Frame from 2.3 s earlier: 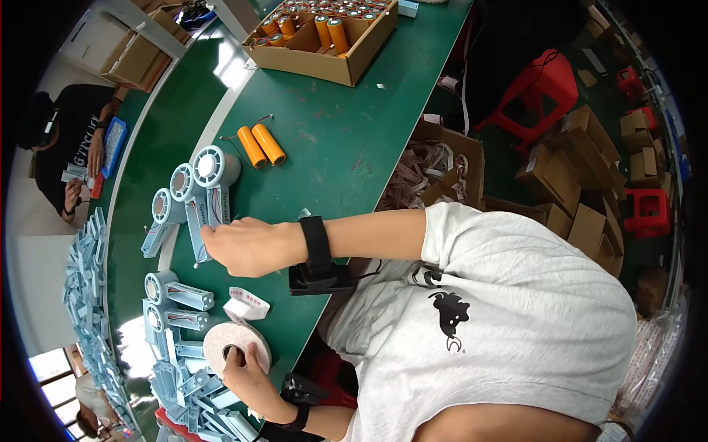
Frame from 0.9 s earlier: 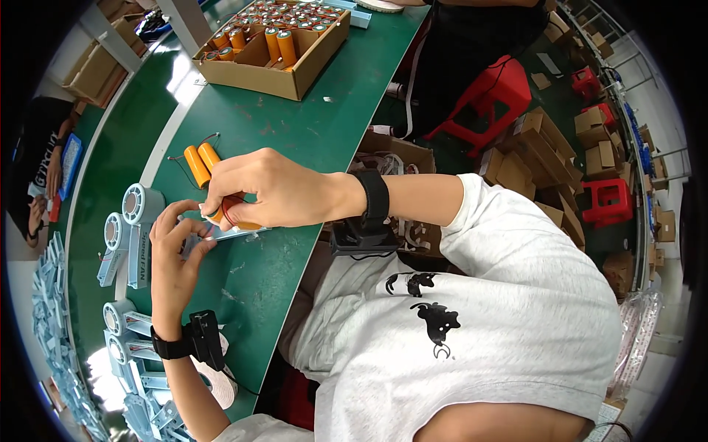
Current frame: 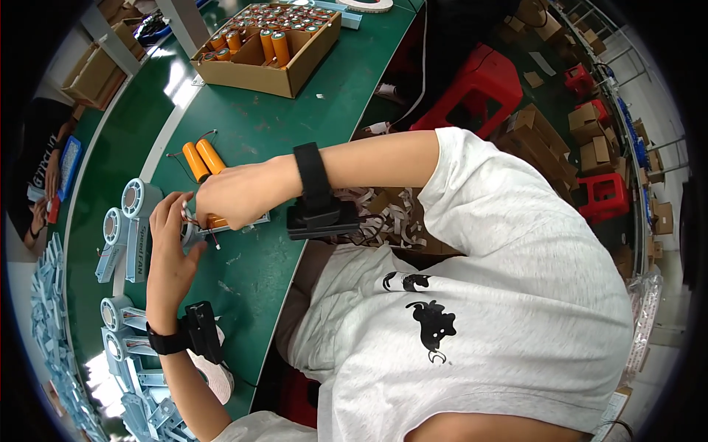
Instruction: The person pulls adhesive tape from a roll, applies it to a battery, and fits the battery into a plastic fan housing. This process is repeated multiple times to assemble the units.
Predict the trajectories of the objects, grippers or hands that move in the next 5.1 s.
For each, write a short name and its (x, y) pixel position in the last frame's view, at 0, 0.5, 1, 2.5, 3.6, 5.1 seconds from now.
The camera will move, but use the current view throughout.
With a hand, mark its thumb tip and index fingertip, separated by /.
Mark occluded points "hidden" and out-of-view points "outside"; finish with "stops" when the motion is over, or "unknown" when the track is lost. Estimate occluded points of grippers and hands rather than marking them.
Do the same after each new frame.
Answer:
white adhesive tape roll: (212, 378) (212, 378) (212, 378) (184, 375) (192, 320) (214, 370)
light blue fan housing: (199, 228) (197, 201) (158, 139) (172, 55) stops
orange battery with wires: (219, 221) (220, 208) (180, 148) hidden hidden hidden
orange battery with wires: (211, 157) (211, 157) (211, 157) (214, 312) (215, 271) hidden
left hand: (195, 244)/(186, 204) (174, 218)/(185, 174) (133, 154)/(145, 106) (218, 359)/(183, 373) (239, 323)/(196, 320) (199, 370)/(172, 362)
right hand: (227, 222)/(218, 218) (236, 209)/(209, 194) (194, 152)/(176, 144) (222, 341)/(219, 320) (200, 288)/(211, 286) (161, 304)/(157, 291)

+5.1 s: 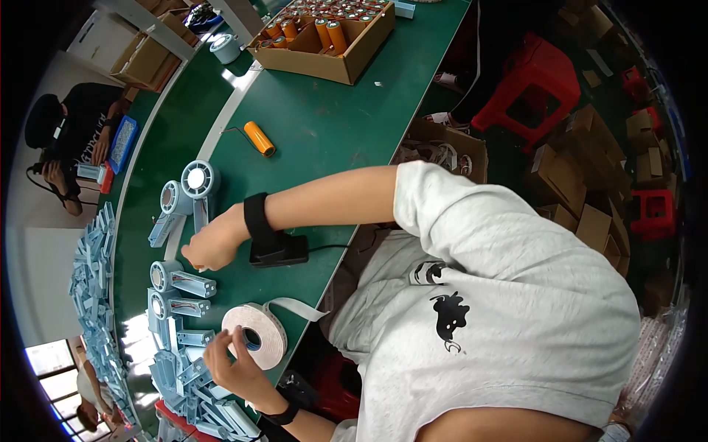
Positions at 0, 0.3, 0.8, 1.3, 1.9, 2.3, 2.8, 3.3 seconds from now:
light blue fan housing: (200, 193) (257, 233) (280, 248) (289, 242) (266, 243) (262, 245) (295, 241) (290, 242)
orange battery with wires: hidden (300, 261) (310, 189) (331, 216) (326, 223) (324, 227) (321, 232) (311, 239)
left hand: (239, 335)/(214, 325) (232, 252)/(222, 185) (276, 261)/(249, 228) (279, 256)/(280, 244) (254, 234)/(250, 216) (211, 213)/(210, 199) (287, 254)/(275, 225) (285, 251)/(275, 230)
right hand: (212, 271)/(209, 259) (320, 267)/(306, 261) (308, 201)/(282, 187) (323, 223)/(306, 198) (309, 243)/(305, 238) (298, 244)/(293, 240) (311, 234)/(292, 227) (317, 247)/(303, 230)

